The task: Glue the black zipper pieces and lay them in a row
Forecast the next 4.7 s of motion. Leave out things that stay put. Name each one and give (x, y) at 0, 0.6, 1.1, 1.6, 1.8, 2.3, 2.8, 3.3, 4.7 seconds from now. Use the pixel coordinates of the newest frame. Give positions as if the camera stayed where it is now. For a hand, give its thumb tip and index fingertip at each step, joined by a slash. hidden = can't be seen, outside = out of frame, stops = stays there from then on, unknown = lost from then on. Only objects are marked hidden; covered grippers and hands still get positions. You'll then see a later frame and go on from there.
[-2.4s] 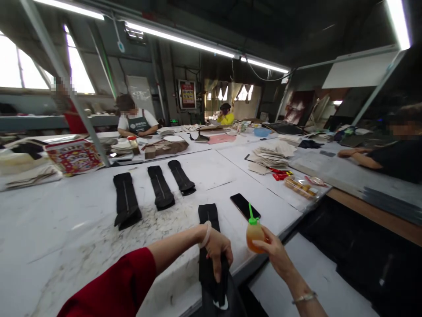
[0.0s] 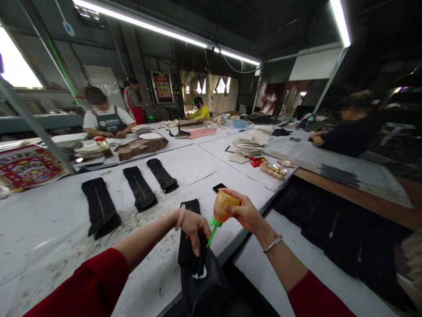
amber glue bottle with green nozzle: (224, 207) (229, 208) (237, 210) (247, 212) (249, 210) (262, 202) (269, 204) (274, 207) (284, 197)
black zipper piece: (196, 255) (196, 256) (194, 254) (196, 249) (197, 246) (204, 233) (206, 227) (207, 222) (204, 215)
left hand: (197, 259)/(205, 252) (194, 254)/(202, 246) (192, 249)/(197, 241) (192, 242)/(196, 234) (194, 239)/(197, 231) (201, 227)/(204, 222) (204, 223)/(207, 218) (205, 217)/(207, 212) (213, 197)/(207, 198)
right hand: (225, 209)/(220, 190) (232, 209)/(225, 190) (242, 210)/(232, 193) (253, 210)/(240, 196) (255, 207)/(244, 197) (269, 198)/(261, 195) (276, 200)/(271, 193) (280, 205)/(276, 191) (287, 195)/(288, 190)

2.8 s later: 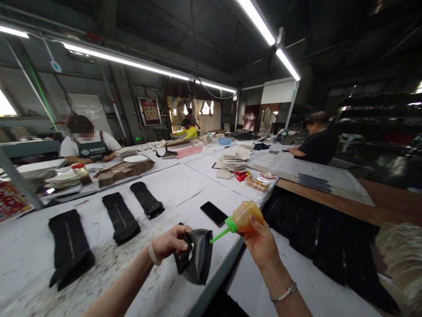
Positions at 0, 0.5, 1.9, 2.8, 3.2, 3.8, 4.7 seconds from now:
amber glue bottle with green nozzle: (246, 218) (250, 221) (258, 210) (245, 216) (236, 230) (211, 254) (182, 256)
black zipper piece: (192, 253) (194, 247) (190, 239) (186, 249) (169, 250) outside hidden
left hand: (187, 247)/(191, 241) (188, 240)/(191, 235) (195, 218)/(191, 220) (197, 216)/(191, 218) (152, 214)/(150, 215) outside unknown
right hand: (250, 215)/(248, 207) (254, 218)/(252, 205) (261, 208)/(263, 203) (248, 215)/(254, 205) (241, 219)/(232, 220) (218, 244)/(207, 248) (185, 266)/(193, 252)

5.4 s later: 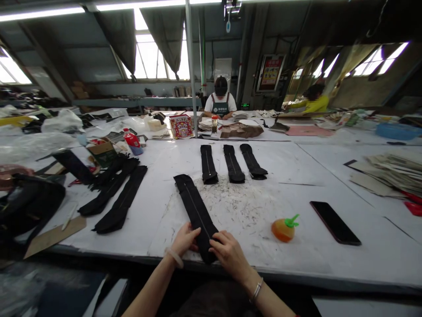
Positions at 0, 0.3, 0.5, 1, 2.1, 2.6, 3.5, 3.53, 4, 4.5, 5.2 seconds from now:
left hand: (204, 227)/(198, 228) (202, 227)/(198, 226) (203, 227)/(197, 225) (203, 228)/(199, 225) (208, 227)/(206, 223) (215, 225)/(214, 222) (216, 230)/(212, 225) stops
right hand: (211, 249)/(208, 246) (208, 261)/(203, 246) (206, 264)/(201, 249) (216, 237)/(212, 243) (240, 231)/(239, 231) (228, 228)/(235, 234) (226, 231)/(229, 238) (225, 232)/(228, 237) (230, 230)/(233, 237) (231, 244)/(241, 229) (220, 250)/(206, 240)

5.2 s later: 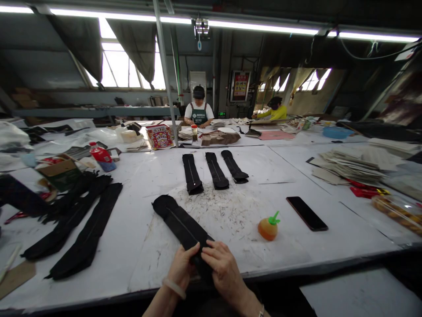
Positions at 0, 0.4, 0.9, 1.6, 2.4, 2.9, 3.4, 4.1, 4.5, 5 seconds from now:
amber glue bottle with green nozzle: (268, 228) (268, 228) (268, 228) (268, 228) (271, 224) (239, 214) (215, 210) (208, 205) (211, 206) (218, 208)
black zipper piece: (183, 229) (184, 232) (182, 234) (184, 235) (182, 242) (182, 246) stops
left hand: (203, 243)/(199, 239) (196, 242)/(199, 242) (191, 252)/(179, 265) (197, 259)/(197, 248) (187, 250)/(194, 239) (183, 253)/(193, 240) (186, 254)/(189, 244) (184, 255)/(186, 246) (182, 254)/(191, 249) (180, 253)/(185, 245)
right hand: (212, 263)/(197, 256) (194, 252)/(195, 238) (190, 256)/(194, 248) (266, 236)/(279, 227) (277, 215)/(263, 208) (244, 207)/(241, 197) (213, 216)/(214, 192) (206, 210)/(204, 190) (210, 209)/(205, 191) (218, 209)/(213, 191)

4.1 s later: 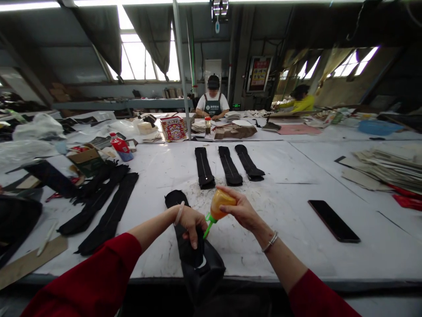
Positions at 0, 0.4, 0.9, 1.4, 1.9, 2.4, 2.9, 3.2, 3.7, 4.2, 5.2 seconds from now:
amber glue bottle with green nozzle: (222, 204) (225, 206) (233, 208) (243, 212) (261, 211) (269, 211) (275, 214) (279, 216) (274, 220) (303, 211) (293, 212)
black zipper piece: (191, 244) (191, 244) (191, 244) (191, 242) (197, 232) (200, 226) (202, 221) (204, 217) (209, 211) (213, 209) (216, 217)
left hand: (195, 253)/(197, 243) (193, 252)/(202, 247) (191, 250)/(196, 242) (190, 245)/(196, 236) (198, 230)/(203, 222) (206, 223)/(209, 217) (210, 216)/(212, 211) (212, 212)/(212, 207) (216, 201)/(213, 198) (227, 190)/(220, 190) (233, 192)/(223, 190)
right hand: (220, 209)/(217, 188) (224, 209)/(219, 188) (233, 210)/(227, 190) (245, 211)/(238, 192) (265, 205)/(259, 195) (275, 206)/(270, 196) (282, 210)/(277, 198) (284, 213)/(280, 200) (286, 216)/(276, 203) (314, 209)/(306, 202) (297, 211)/(308, 204)

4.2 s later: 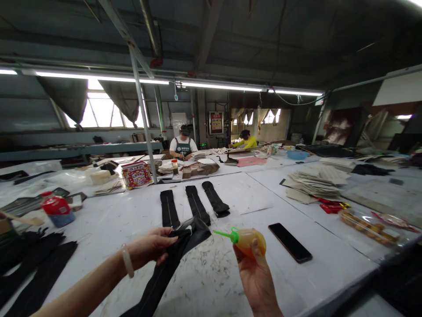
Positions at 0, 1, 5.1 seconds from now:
amber glue bottle with green nozzle: (250, 243) (244, 247) (260, 271)
black zipper piece: (166, 269) (173, 279) (129, 229)
black zipper piece: (40, 282) (40, 282) outside
left hand: (180, 239)/(176, 241) (189, 239)/(182, 239) (115, 308)/(110, 301)
right hand: (254, 239)/(253, 232) (243, 244)/(254, 234) outside

